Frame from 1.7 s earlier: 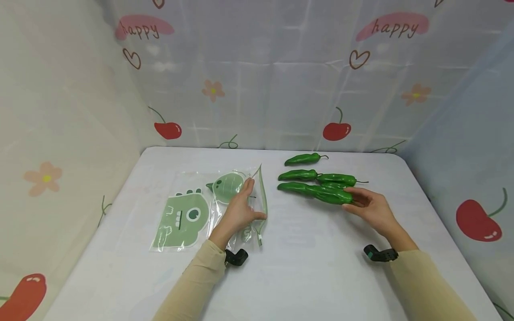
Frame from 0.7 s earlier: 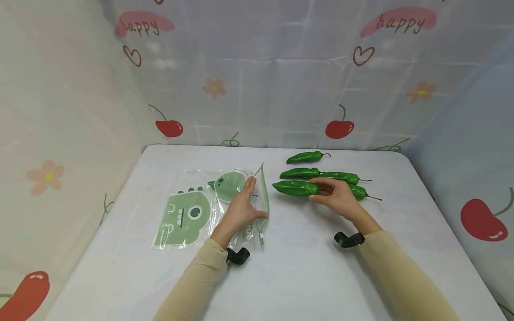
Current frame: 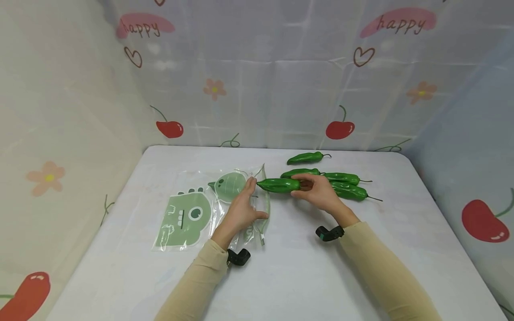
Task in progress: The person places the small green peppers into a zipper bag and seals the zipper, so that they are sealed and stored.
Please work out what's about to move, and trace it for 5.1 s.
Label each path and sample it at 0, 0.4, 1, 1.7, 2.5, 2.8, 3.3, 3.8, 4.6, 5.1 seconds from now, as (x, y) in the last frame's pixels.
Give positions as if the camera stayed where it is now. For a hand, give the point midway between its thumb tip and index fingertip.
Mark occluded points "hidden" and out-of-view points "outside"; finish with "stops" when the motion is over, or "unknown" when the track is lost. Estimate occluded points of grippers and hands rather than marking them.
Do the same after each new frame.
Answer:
small green pepper: (280, 185) (278, 185) (271, 186) (263, 187) (260, 185) (259, 185) (256, 184) (240, 185) (230, 185) (230, 185)
right hand: (293, 187) (290, 186) (283, 186) (274, 187) (272, 184) (274, 181) (279, 174) (274, 174) (264, 174) (266, 173)

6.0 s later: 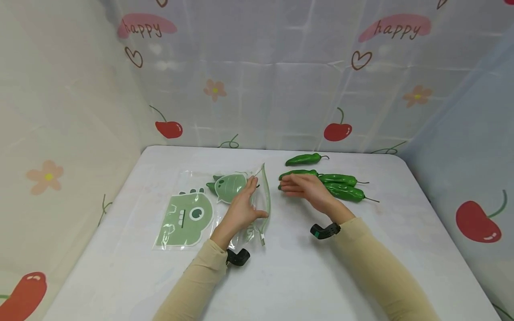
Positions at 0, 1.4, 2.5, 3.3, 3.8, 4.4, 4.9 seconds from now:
right hand: (288, 178) (354, 180) (358, 190) (356, 196) (355, 196) (358, 195) (361, 194)

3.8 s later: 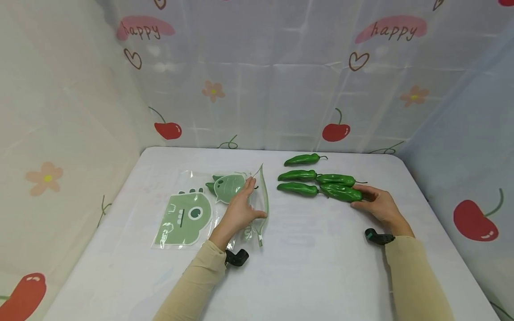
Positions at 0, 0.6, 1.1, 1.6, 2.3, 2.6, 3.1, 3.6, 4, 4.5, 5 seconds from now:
small green pepper: (342, 193) (343, 194) (345, 191) (348, 189) (343, 185) (335, 184) (322, 187) (307, 186) (295, 188) (284, 193) (275, 196)
right hand: (354, 196) (356, 194) (359, 194) (361, 192) (356, 187) (349, 185) (336, 186) (322, 186) (310, 188) (298, 192) (288, 194)

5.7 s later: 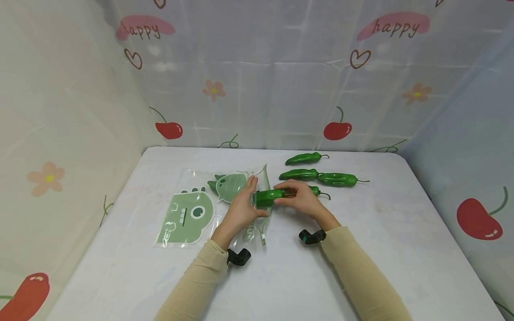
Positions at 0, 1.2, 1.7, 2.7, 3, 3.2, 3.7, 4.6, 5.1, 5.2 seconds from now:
small green pepper: (267, 198) (259, 196) (255, 196) (224, 204) stops
right hand: (277, 195) (275, 189) (272, 187) (259, 186) (259, 185) (261, 185) (273, 185) (308, 186) (320, 186) (320, 186)

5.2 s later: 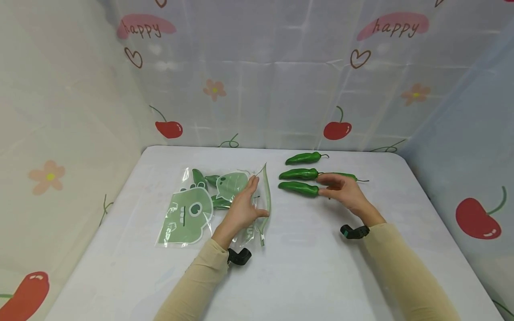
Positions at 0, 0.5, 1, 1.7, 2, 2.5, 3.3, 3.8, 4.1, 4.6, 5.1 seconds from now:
small green pepper: (299, 188) (299, 188) (298, 186) (301, 186) (300, 189) (300, 187) (297, 180) (295, 180) (287, 184) (274, 183) (268, 181)
right hand: (320, 185) (316, 188) (314, 191) (314, 192) (314, 192) (315, 191) (315, 188) (309, 187) (303, 188) (295, 187) (289, 188)

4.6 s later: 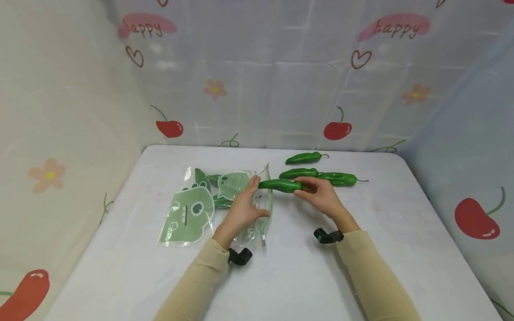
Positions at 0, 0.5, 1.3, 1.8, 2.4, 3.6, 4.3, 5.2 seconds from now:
small green pepper: (281, 185) (275, 187) (266, 189) (265, 188) (260, 186) (214, 180) stops
right hand: (295, 187) (290, 188) (279, 189) (277, 187) (276, 180) (265, 179) (262, 178) (276, 182)

